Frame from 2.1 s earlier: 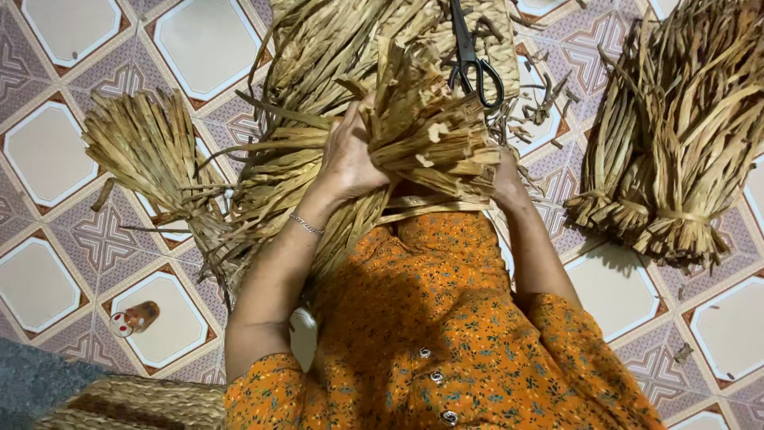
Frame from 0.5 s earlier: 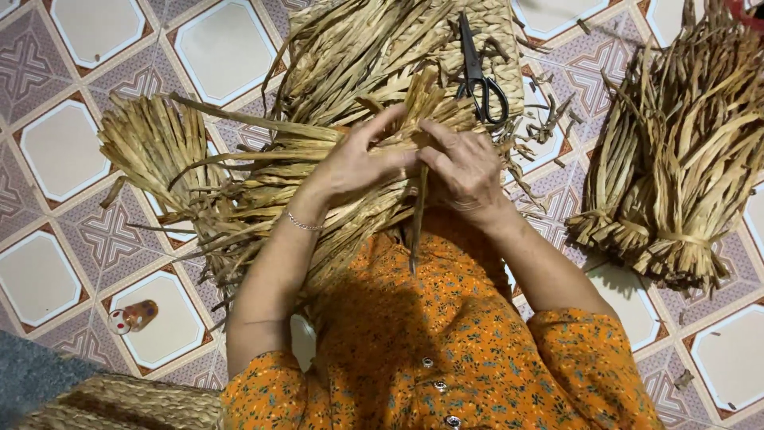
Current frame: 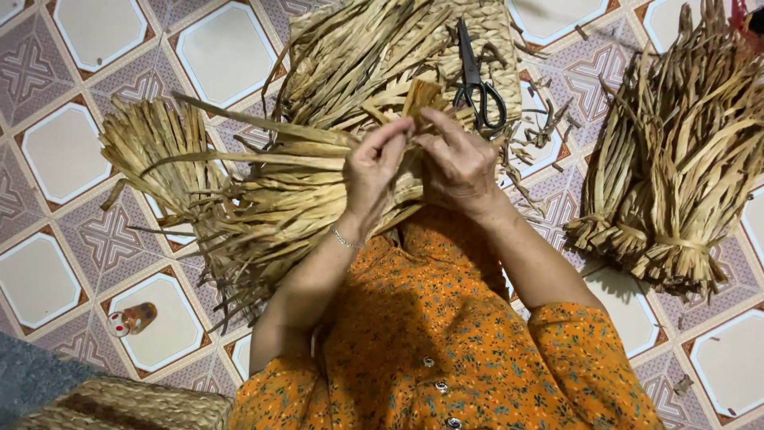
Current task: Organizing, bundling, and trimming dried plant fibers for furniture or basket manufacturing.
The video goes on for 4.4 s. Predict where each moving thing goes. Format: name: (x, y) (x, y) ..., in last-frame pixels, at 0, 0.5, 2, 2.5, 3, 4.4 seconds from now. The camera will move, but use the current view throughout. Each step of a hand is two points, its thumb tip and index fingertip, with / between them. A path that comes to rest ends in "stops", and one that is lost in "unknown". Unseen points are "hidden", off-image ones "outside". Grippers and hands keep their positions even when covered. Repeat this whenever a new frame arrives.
single dried fiber strand: (409, 134) (404, 150) (408, 140) (405, 147) (402, 156) (411, 172)
left hand: (403, 142)/(406, 124) (410, 164)/(414, 166) (407, 128)/(398, 139) (402, 121)/(396, 138) (403, 122)/(393, 146) (402, 154)/(408, 144)
right hand: (414, 136)/(418, 133) (410, 152)/(414, 141) (415, 164)/(421, 165) (409, 183)/(417, 186) (406, 215)/(397, 202) (402, 196)/(411, 193)

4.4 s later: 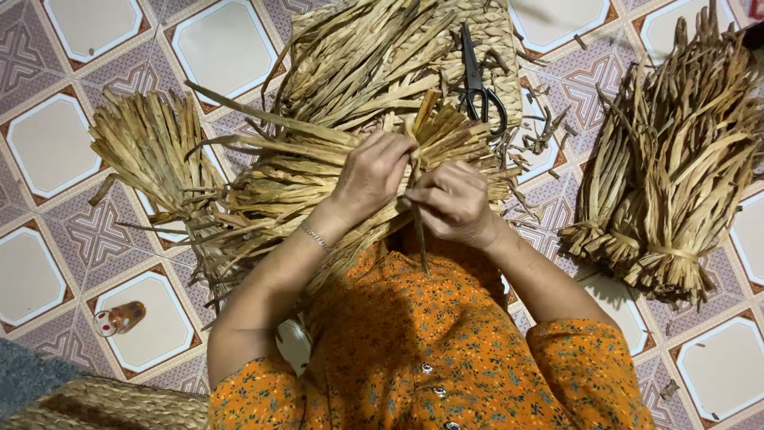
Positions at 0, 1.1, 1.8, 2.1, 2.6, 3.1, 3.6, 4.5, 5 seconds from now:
large bundle of dried fibers: (344, 182) (348, 182) (371, 190) (374, 193) (378, 202) (381, 202) (400, 193) (405, 237) (505, 168)
single dried fiber strand: (413, 173) (424, 162) (441, 175) (443, 178) (439, 184) (433, 192) (423, 175) (409, 196) hidden
left hand: (405, 154)/(411, 145) (419, 177)/(414, 170) (426, 167)/(448, 157) (430, 174)/(440, 165) (434, 172)/(431, 170) (432, 191)/(429, 190) (391, 216)/(381, 124) (375, 261)/(390, 182) (462, 173)/(507, 138)
right hand: (404, 197)/(413, 194) (429, 169)/(445, 171) (455, 185)/(485, 157) (453, 190)/(480, 156) (449, 193)/(473, 162) (444, 200)/(468, 169) (511, 223)/(537, 158) (447, 257)/(533, 221) (522, 170)/(524, 138)

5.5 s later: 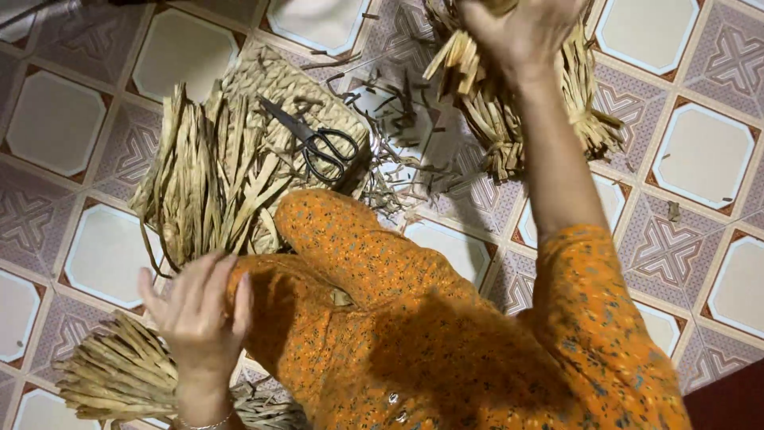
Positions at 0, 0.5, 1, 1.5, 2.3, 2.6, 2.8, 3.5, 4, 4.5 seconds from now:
large bundle of dried fibers: (507, 54) (458, 50) (440, 58) (372, 119) stops
black scissors: (306, 136) (306, 136) (306, 136) (306, 136) (279, 156) (254, 162) (257, 164) (160, 233) outside outside
small bunch of loose dried fibers: (203, 179) (203, 179) (203, 179) (203, 179) (211, 202) (204, 197) (202, 203) (223, 209) (228, 207) (238, 215)
left hand: (242, 268)/(229, 259) (267, 256)/(260, 242) (256, 262)/(251, 250) (193, 248)/(174, 236) (217, 220)/(146, 208) (193, 221)/(179, 214) (196, 228)/(178, 217) (251, 238)/(186, 197) (251, 233)/(197, 197) (245, 221)/(192, 195)
right hand: (480, 3)/outside (457, 138)/(486, 93) (464, 151)/(477, 108) (435, 107)/(450, 89) (322, 167)/(310, 137) (306, 160)/(300, 132) (317, 160)/(306, 136) (210, 130)/(206, 115) (212, 141)/(204, 116) (256, 185)/(262, 169)

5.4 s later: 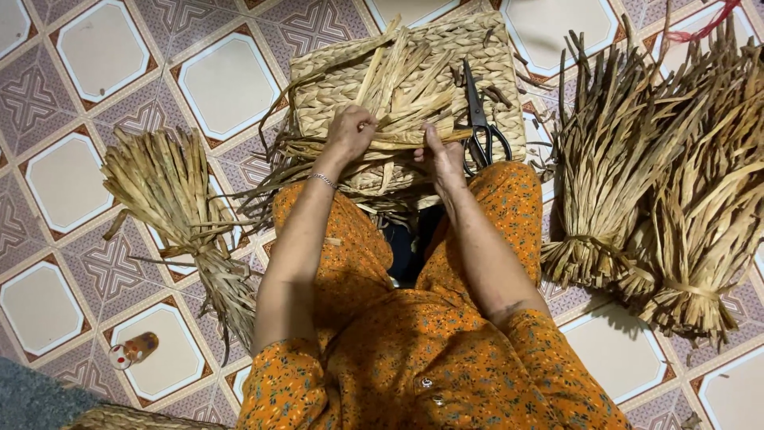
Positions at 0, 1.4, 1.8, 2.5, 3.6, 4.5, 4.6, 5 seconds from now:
left hand: (373, 129)/(376, 128) (401, 129)/(398, 124) (415, 149)/(404, 116) (397, 109)/(396, 99) (404, 140)/(402, 123) (396, 126)/(391, 123) stops
right hand: (429, 129)/(422, 128) (459, 129)/(462, 118) (446, 130)/(448, 125) (430, 139)/(435, 129) (443, 126)/(443, 115) (436, 127)/(443, 107) (429, 123)/(441, 104) (426, 121)/(430, 126)

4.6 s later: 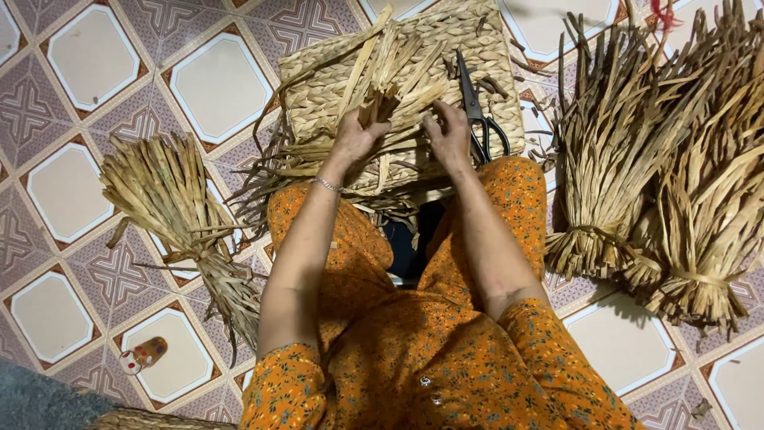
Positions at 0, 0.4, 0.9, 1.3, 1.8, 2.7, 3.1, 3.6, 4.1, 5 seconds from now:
small bunch of loose dried fibers: (364, 125) (364, 127) (372, 124) (373, 124) (356, 109) (344, 121) (338, 137) (356, 142) (355, 132) (318, 137)
left hand: (389, 126)/(383, 124) (389, 127)/(384, 124) (398, 125)/(389, 103) (401, 131)/(392, 117) (379, 112)/(371, 107) (370, 124)/(365, 114) (360, 138)/(356, 144) (384, 154)/(353, 126) (374, 137)/(363, 152) (349, 130)/(345, 129)
right hand: (423, 120)/(433, 100) (420, 118)/(423, 124) (455, 104)/(453, 97) (431, 111)/(435, 106) (430, 125)/(426, 118) (442, 148)/(437, 126) (430, 117)/(418, 120) (439, 108)/(425, 99) (385, 139)/(381, 133) (414, 114)/(424, 127)

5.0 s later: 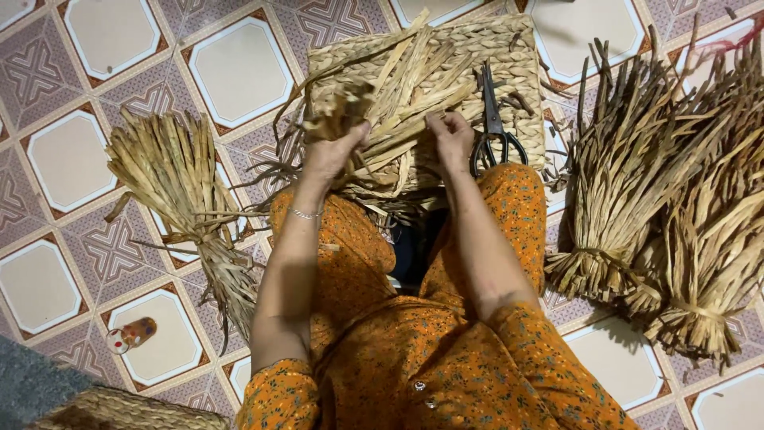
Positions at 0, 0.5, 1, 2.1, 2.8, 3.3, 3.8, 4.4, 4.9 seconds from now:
small bunch of loose dried fibers: (337, 129) (368, 126) (350, 137) (220, 160) (198, 98) (313, 113) (310, 105) (317, 167) (317, 192)
left hand: (369, 124)/(363, 123) (398, 135)/(387, 133) (378, 145)/(370, 157) (252, 144)/(260, 121) (238, 64)/(221, 48) (356, 102)/(370, 75) (354, 93)/(340, 75) (324, 184)/(329, 164) (334, 211)/(328, 197)
right hand: (431, 115)/(439, 129) (450, 112)/(446, 104) (450, 78)/(468, 88) (363, 178)/(358, 144) (367, 176)/(362, 143) (356, 180)/(353, 145) (358, 181)/(354, 140) (376, 149)/(391, 110) (376, 178)/(371, 167)

